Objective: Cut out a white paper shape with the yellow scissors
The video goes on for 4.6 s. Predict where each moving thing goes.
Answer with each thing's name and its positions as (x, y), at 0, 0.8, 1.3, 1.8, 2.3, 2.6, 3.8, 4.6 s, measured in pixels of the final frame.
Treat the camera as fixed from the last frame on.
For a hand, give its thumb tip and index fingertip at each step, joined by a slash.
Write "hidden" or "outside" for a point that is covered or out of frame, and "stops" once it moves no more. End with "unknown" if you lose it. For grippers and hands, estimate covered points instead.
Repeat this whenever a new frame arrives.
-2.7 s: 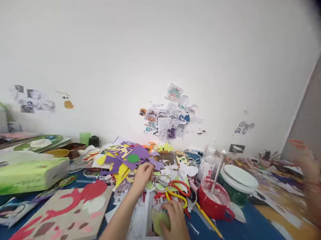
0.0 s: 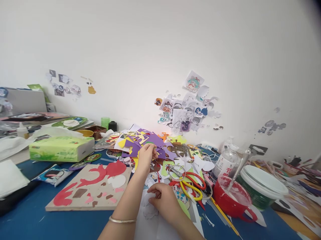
white cloud-shaped paper cutout: hidden hidden hidden (153, 209) (174, 195) (192, 194) (185, 184) (183, 189)
white cloud-shaped paper cutout: (151, 198) (163, 189) (170, 200) (170, 201) (171, 203) stops
left hand: (155, 146)/(156, 148) (155, 146)/(156, 148) (156, 147)/(157, 149) (156, 147)/(157, 149) (155, 147)/(157, 148) (156, 147)/(157, 149) (184, 189)/(176, 192) (183, 187)/(175, 192)
right hand: (152, 202)/(147, 193) (162, 188)/(162, 190) (172, 200)/(169, 195) (158, 207)/(156, 207) (170, 191)/(170, 190) (184, 189)/(182, 187) (193, 184)/(194, 179) (191, 187)/(191, 182)

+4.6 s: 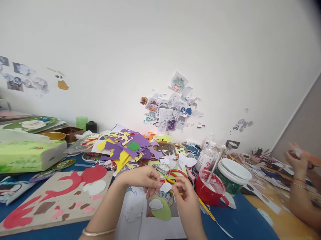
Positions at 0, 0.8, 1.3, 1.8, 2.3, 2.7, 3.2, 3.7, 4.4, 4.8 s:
white cloud-shaped paper cutout: (166, 187) (164, 197) (163, 198) (164, 197) (163, 193) (168, 191) (166, 192) (171, 186) (170, 189) (168, 196)
left hand: (165, 186)/(157, 192) (163, 168)/(156, 178) (162, 169)/(156, 178) (153, 197)/(153, 197) (161, 192)/(157, 195) (167, 191)/(161, 193) (167, 190)/(160, 193) (153, 217)/(162, 202) (156, 212)/(156, 199) (156, 204)/(157, 198)
right hand: (174, 185)/(174, 180) (164, 205)/(161, 198) (163, 207)/(160, 199) (165, 203)/(162, 195) (170, 194)/(170, 188) (178, 191)/(177, 185) (173, 191)/(171, 196) (176, 185)/(174, 189) (175, 188)/(173, 187) (172, 195)/(170, 194)

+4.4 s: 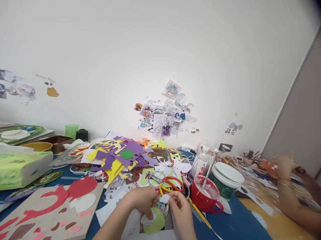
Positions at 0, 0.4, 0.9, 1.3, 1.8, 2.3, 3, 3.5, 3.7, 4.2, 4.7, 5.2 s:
white cloud-shaped paper cutout: (165, 199) (162, 206) (161, 211) (161, 211) (160, 213) (158, 213) (160, 211) (161, 209) (164, 209) (161, 207) (159, 209) (158, 212)
white cloud-shaped paper cutout: (148, 218) (148, 217) (150, 216) (153, 211) (153, 206) (160, 199) (161, 201) (162, 199) (159, 199) (158, 199) (159, 201) (158, 203)
left hand: (150, 225)/(150, 210) (150, 216)/(151, 210) (149, 231)/(149, 214) (147, 228)/(154, 208) (147, 216)/(153, 203) (161, 203)/(160, 198) (162, 207)/(161, 203) (167, 205)/(162, 202) (165, 200)/(159, 200) (163, 200)/(158, 198) (164, 200)/(159, 200) (165, 201)/(159, 203)
right hand: (170, 197)/(168, 196) (167, 204)/(165, 204) (167, 207)/(164, 206) (167, 208)/(163, 207) (168, 210)/(163, 208) (165, 210)/(163, 206) (167, 208)/(166, 202) (167, 205)/(166, 199) (167, 204)/(165, 205) (163, 209)/(164, 209) (163, 211)/(165, 203) (163, 211)/(164, 202)

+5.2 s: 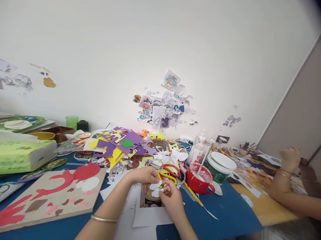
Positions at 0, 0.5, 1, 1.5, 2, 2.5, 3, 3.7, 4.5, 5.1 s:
white cloud-shaped paper cutout: (156, 193) (156, 193) (156, 194) (156, 193) (160, 186) (161, 185) (159, 187) stops
white cloud-shaped paper cutout: (155, 185) (158, 184) (157, 181) (157, 182) (156, 179) (161, 178) (161, 180) (162, 181) stops
left hand: (162, 183)/(156, 185) (158, 191)/(156, 185) (158, 188)/(155, 184) (159, 190)/(153, 182) (160, 183)/(154, 181) (162, 184)/(156, 178) (162, 184)/(156, 180) (165, 181)/(158, 184) (162, 187)/(158, 185) (160, 188)/(159, 188)
right hand: (160, 192)/(161, 185) (160, 192)/(161, 184) (160, 192)/(160, 184) (159, 192)/(160, 185) (161, 187)/(163, 186) (160, 186)/(164, 192) (161, 186)/(163, 193) (163, 184)/(166, 191) (163, 183)/(166, 190) (164, 183)/(164, 186)

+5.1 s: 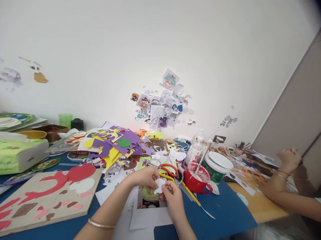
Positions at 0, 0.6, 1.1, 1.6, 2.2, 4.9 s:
white cloud-shaped paper cutout: (159, 189) (163, 186) (162, 186) (160, 186) (154, 194) hidden
white cloud-shaped paper cutout: (160, 183) (163, 182) (162, 182) (161, 182) (155, 190) hidden
left hand: (158, 189)/(157, 189) (161, 191)/(156, 191) (163, 190)/(156, 191) (159, 184)/(153, 187) (151, 189)/(144, 190) unknown
right hand: (162, 184)/(162, 187) (165, 182)/(165, 185) (166, 182)/(165, 184) (161, 187)/(162, 191) (161, 198)/(161, 199) unknown

